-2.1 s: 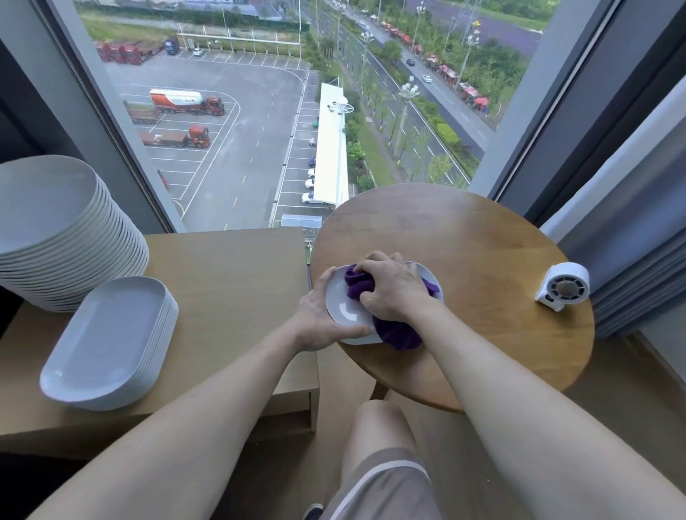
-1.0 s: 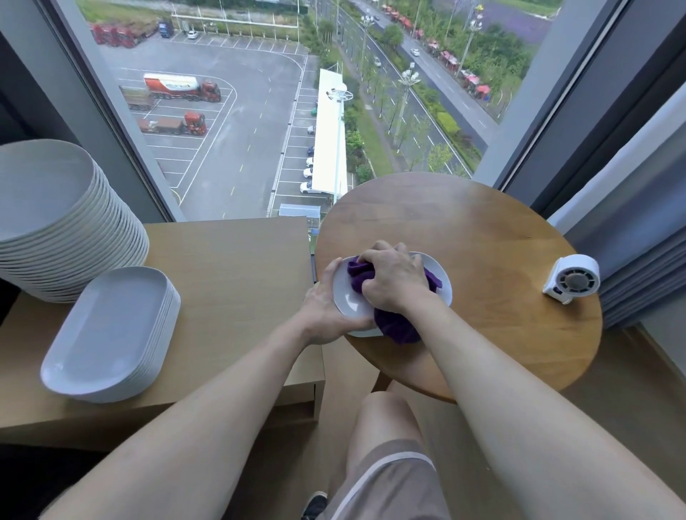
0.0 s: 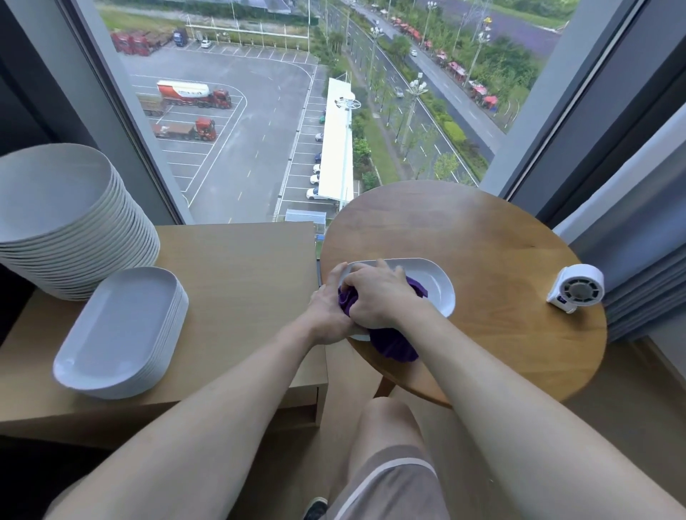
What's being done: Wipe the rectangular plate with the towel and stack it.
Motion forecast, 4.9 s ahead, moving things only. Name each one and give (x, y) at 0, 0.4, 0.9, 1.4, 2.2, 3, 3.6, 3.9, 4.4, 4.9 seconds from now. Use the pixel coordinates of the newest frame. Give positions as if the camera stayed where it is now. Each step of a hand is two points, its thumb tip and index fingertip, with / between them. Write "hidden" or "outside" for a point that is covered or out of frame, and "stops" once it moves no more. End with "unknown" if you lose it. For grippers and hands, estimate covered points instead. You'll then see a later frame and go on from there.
purple towel: (386, 322) (415, 309) (424, 338) (385, 315) (437, 336) (429, 341) (340, 353) (278, 387) (219, 390) (219, 372)
white rounded rectangular plate: (398, 289) (390, 293) (392, 292) (395, 292) (393, 291) (387, 292) (267, 296) (158, 310) (110, 321) (117, 325)
left hand: (376, 330)/(348, 262) (382, 328)/(350, 265) (382, 328)/(349, 265) (382, 327)/(354, 265) (381, 327)/(338, 262) (346, 301)/(338, 293) (214, 343)/(205, 329) (104, 368)/(89, 357) (78, 377)/(47, 374) (86, 377)/(69, 391)
right hand: (358, 302)/(343, 296) (399, 284)/(392, 267) (395, 309)/(389, 299) (368, 287)/(360, 272) (417, 312)/(414, 292) (414, 316)/(408, 291) (328, 328)/(327, 292) (261, 361)/(257, 323) (196, 367)/(196, 327) (199, 343)/(195, 312)

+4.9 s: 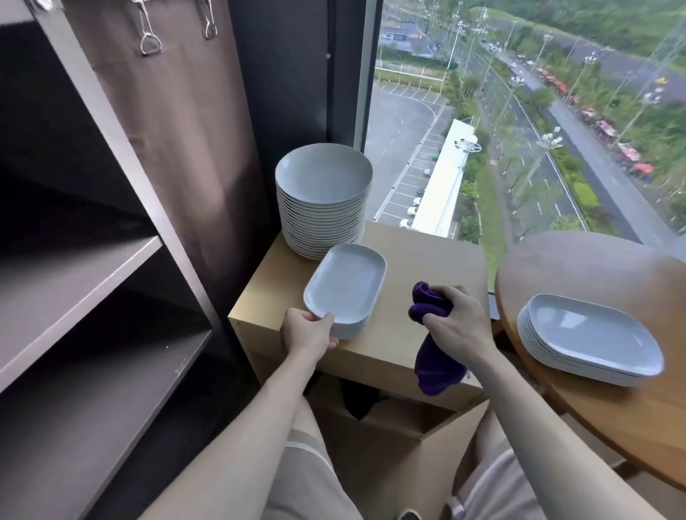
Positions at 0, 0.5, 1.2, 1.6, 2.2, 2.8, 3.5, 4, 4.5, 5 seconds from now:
purple towel: (435, 343) (543, 361) (602, 355) (585, 351) (634, 382) (622, 365) (627, 376) (646, 372) (575, 333) (624, 378)
left hand: (329, 313)/(314, 319) (469, 320)/(464, 318) (568, 361)/(539, 296) (577, 363)/(542, 296) (572, 359)/(532, 291) (576, 360)/(533, 293) (575, 362)/(533, 291) (570, 359)/(533, 292) (570, 361)/(535, 291) (583, 361)/(535, 292)
right hand: (426, 315)/(423, 290) (538, 333)/(531, 305) (586, 346)/(590, 313) (574, 335)/(542, 301) (626, 366)/(579, 334) (591, 332)/(587, 316) (599, 362)/(566, 333) (625, 342)/(609, 329) (552, 331)/(538, 305) (599, 364)/(575, 335)

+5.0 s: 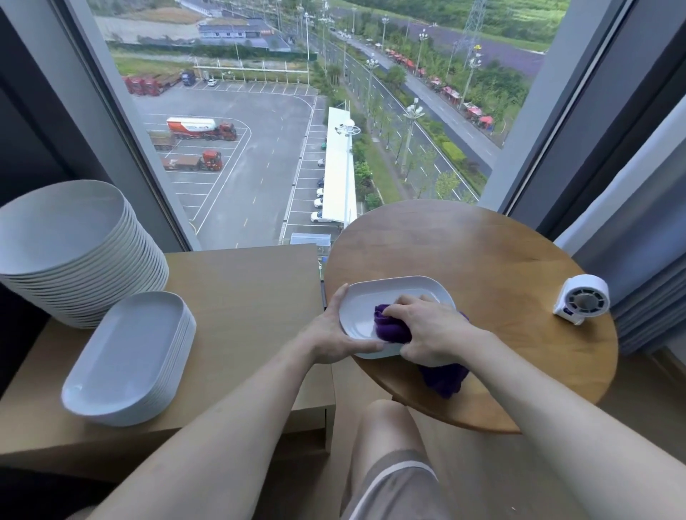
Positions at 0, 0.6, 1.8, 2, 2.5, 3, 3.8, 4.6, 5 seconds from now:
purple towel: (426, 347) (402, 325) (422, 313) (383, 316) (416, 345) (439, 327) (426, 311) (350, 352) (248, 377)
white rounded rectangular plate: (397, 310) (397, 307) (395, 310) (397, 307) (397, 308) (396, 309) (385, 307) (315, 325) (148, 353)
left hand: (384, 348)/(346, 284) (384, 349)/(345, 285) (383, 348)/(345, 285) (385, 351)/(348, 285) (380, 350)/(343, 283) (380, 347)/(343, 283) (348, 316)/(335, 296) (258, 356)/(250, 330) (106, 438)/(74, 409)
right hand: (403, 342)/(383, 318) (376, 315)/(363, 292) (397, 309)/(394, 290) (364, 328)/(348, 296) (393, 344)/(369, 322) (417, 310)/(408, 291) (409, 324)/(403, 295) (341, 374)/(342, 331) (242, 395)/(229, 350)

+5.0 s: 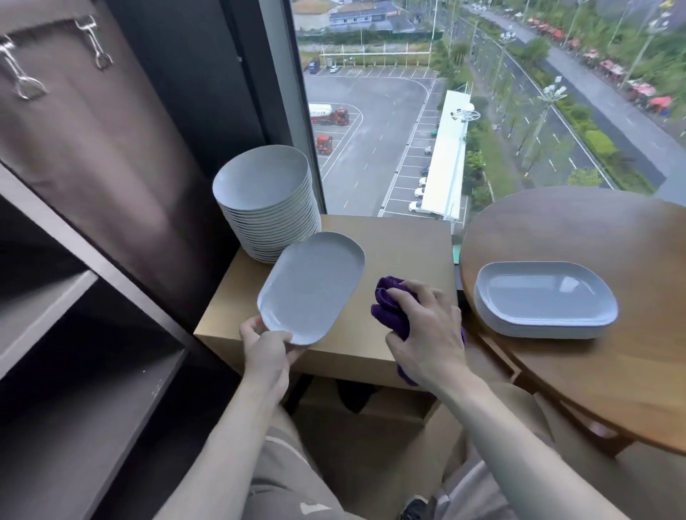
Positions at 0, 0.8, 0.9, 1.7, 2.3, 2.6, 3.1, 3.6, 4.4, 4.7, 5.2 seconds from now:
purple towel: (401, 319) (393, 344) (398, 346) (542, 316) (578, 313) (548, 307) (543, 321) (607, 328) (543, 322) (587, 328) (586, 313)
white rounded rectangular plate: (312, 287) (292, 279) stops
left hand: (289, 340)/(270, 314) (278, 318)/(253, 303) (280, 317)/(257, 304) (499, 315)/(467, 257) (519, 326)/(481, 260) stops
right hand: (395, 333)/(388, 293) (389, 353)/(383, 316) (395, 356)/(388, 317) (533, 313)/(542, 273) (551, 302)/(556, 271) (521, 303)/(506, 268) (516, 322)/(489, 292) (590, 314)/(563, 284) (517, 322)/(494, 294) (578, 325)/(541, 294) (558, 296)/(553, 277)

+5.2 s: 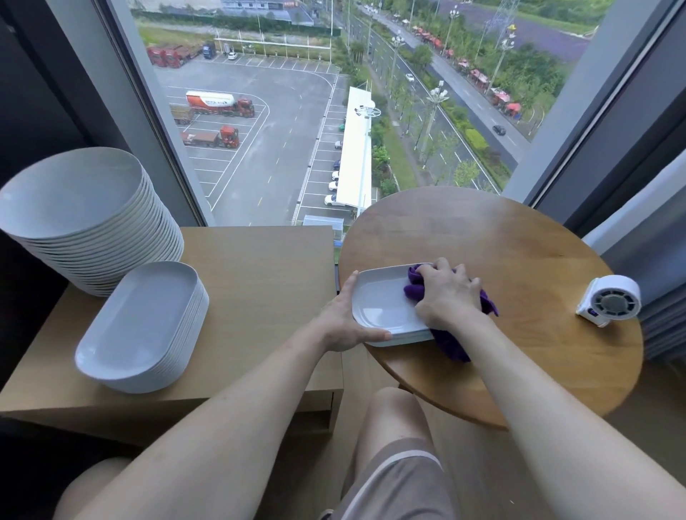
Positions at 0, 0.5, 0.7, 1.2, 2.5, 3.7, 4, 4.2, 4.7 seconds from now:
purple towel: (446, 313) (396, 322) (416, 335) (457, 316) (451, 309) (455, 323) stops
left hand: (388, 337)/(355, 272) (389, 340)/(359, 271) (393, 342)/(361, 272) (386, 336)/(356, 272) (387, 337)/(356, 273) (386, 336)/(352, 271) (386, 325)/(359, 273) (360, 291)/(357, 285) (349, 303)/(344, 300)
right hand: (423, 300)/(419, 280) (372, 327)/(357, 300) (399, 336)/(376, 306) (431, 299)/(426, 285) (422, 298)/(427, 281) (442, 318)/(437, 288) (438, 320)/(439, 288) (439, 320)/(437, 287) (443, 323)/(434, 289)

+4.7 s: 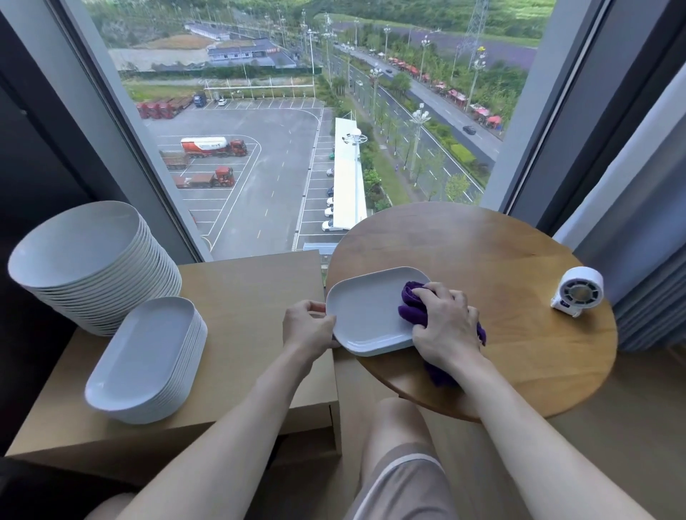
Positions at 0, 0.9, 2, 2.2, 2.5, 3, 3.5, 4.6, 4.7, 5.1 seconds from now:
purple towel: (433, 327) (264, 376) (287, 403) (312, 394) (370, 360) (419, 319) (382, 319) (420, 312) (415, 310) (382, 320)
white rounded rectangular plate: (382, 308) (171, 341) (147, 348) (139, 349) stops
left hand: (334, 317)/(330, 315) (115, 397)/(105, 392) (118, 399)/(80, 406) (119, 378)/(80, 383) (304, 334)/(286, 318) (378, 347)/(347, 296) (375, 349)/(347, 289) (372, 349)/(336, 292) (372, 348)/(335, 292) (375, 350)/(342, 292)
right hand: (422, 327)/(411, 296) (265, 389)/(247, 350) (286, 406)/(269, 367) (306, 394)/(295, 355) (365, 352)/(359, 314) (398, 314)/(411, 283) (366, 329)/(350, 298) (399, 308)/(395, 292) (394, 309)/(389, 291) (366, 327)/(350, 306)

